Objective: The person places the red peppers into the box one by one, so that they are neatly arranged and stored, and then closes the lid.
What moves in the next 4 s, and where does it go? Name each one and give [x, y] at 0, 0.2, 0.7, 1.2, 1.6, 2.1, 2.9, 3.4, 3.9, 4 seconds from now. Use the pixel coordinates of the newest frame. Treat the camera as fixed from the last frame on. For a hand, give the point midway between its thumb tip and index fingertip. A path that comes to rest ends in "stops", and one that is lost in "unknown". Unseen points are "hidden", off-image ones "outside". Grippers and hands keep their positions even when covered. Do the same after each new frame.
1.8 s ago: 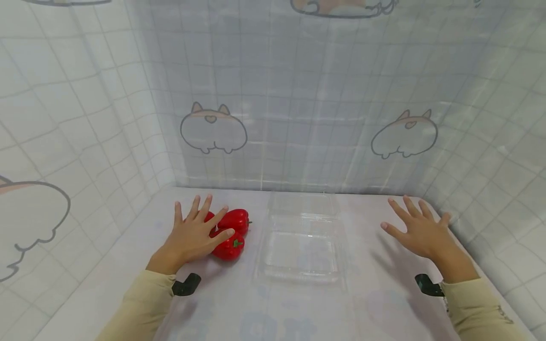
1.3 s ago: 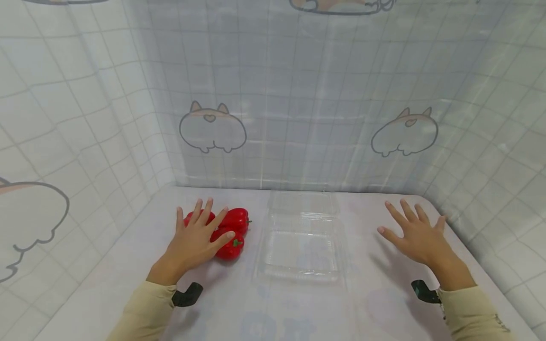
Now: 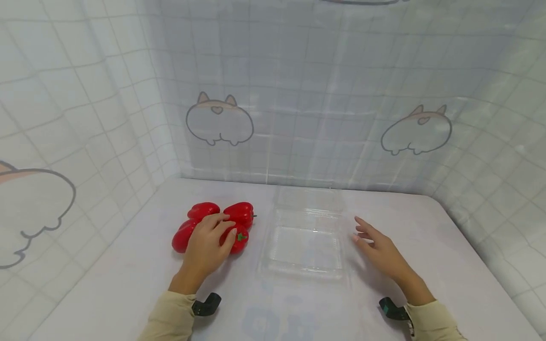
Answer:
red bell pepper: [183, 238] [183, 238] [183, 238] [183, 238] [198, 235] [199, 231] [200, 231] [199, 227] [207, 220] hidden
left hand: [227, 232] [225, 234] [192, 224] [180, 223] [182, 224] [186, 226] [183, 230] [179, 222] [184, 212] unknown
right hand: [349, 229] [348, 231] [341, 237] stops

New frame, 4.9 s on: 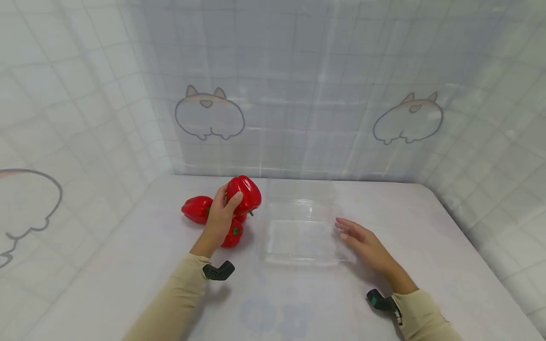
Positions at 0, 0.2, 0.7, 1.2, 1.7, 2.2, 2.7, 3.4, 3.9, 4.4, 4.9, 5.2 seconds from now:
red bell pepper: [243, 195] [250, 193] [270, 197] [278, 201] [283, 201] [286, 209] [289, 215] [288, 218] [287, 224] stops
left hand: [231, 190] [240, 188] [264, 193] [271, 200] [277, 201] [280, 209] [284, 214] [284, 218] [283, 225] [284, 227] [283, 224] [283, 221]

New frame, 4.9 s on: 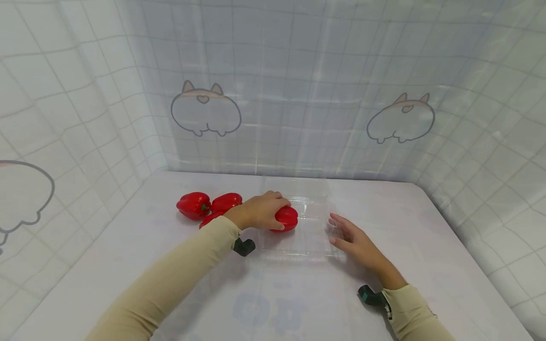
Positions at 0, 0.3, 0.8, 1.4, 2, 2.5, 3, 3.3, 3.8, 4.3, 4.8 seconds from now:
red bell pepper: [208, 220] [208, 220] [208, 220] [208, 220] [208, 220] [208, 220] [208, 220] [219, 230] [220, 231] [224, 229] [231, 228]
left hand: [279, 220] [278, 218] [276, 210] [244, 208] [213, 205] [199, 211] [208, 222] [209, 225] [210, 228] [214, 225] [221, 224]

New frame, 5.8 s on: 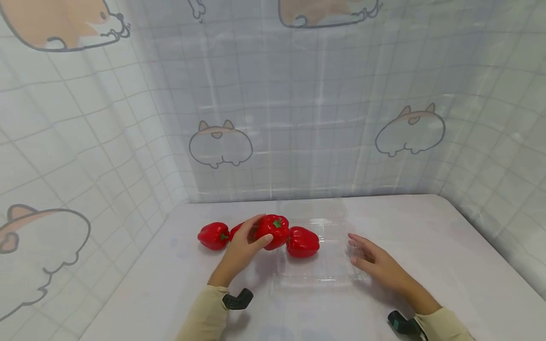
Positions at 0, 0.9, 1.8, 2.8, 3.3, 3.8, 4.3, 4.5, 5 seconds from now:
red bell pepper: [271, 231] [297, 215] [304, 213] [319, 219] [326, 223] stops
left hand: [261, 228] [287, 213] [296, 209] [315, 214] [319, 216] [323, 220] [324, 219] [326, 220] [322, 215]

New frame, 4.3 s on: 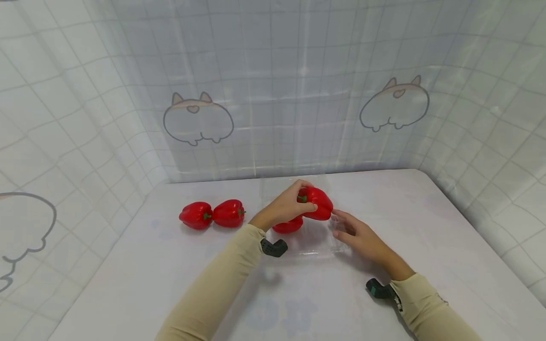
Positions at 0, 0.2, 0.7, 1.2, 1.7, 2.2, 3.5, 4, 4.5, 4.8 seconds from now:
red bell pepper: [316, 204] [317, 204] [314, 202] [315, 203] [316, 204] [315, 209] [317, 220] [316, 218] stops
left hand: [308, 198] [311, 199] [307, 194] [313, 197] [313, 198] [309, 205] [311, 218] [310, 216] [306, 208] [286, 200]

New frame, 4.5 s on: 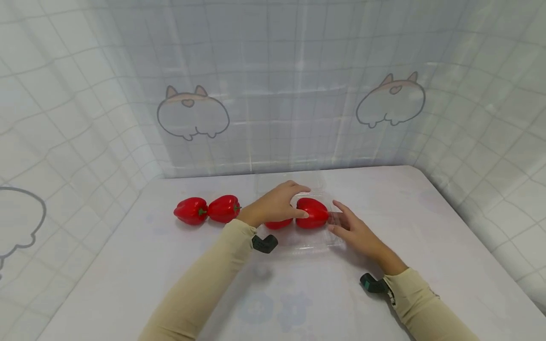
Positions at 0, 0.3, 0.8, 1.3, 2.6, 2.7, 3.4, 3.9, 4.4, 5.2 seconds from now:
red bell pepper: [224, 209] [224, 209] [224, 209] [224, 209] [226, 207] [227, 208] [229, 207] [232, 206] [227, 198] [236, 193]
left hand: [302, 205] [282, 196] [239, 197] [217, 201] [220, 205] [221, 205] [223, 205] [228, 204] [218, 193] [222, 188]

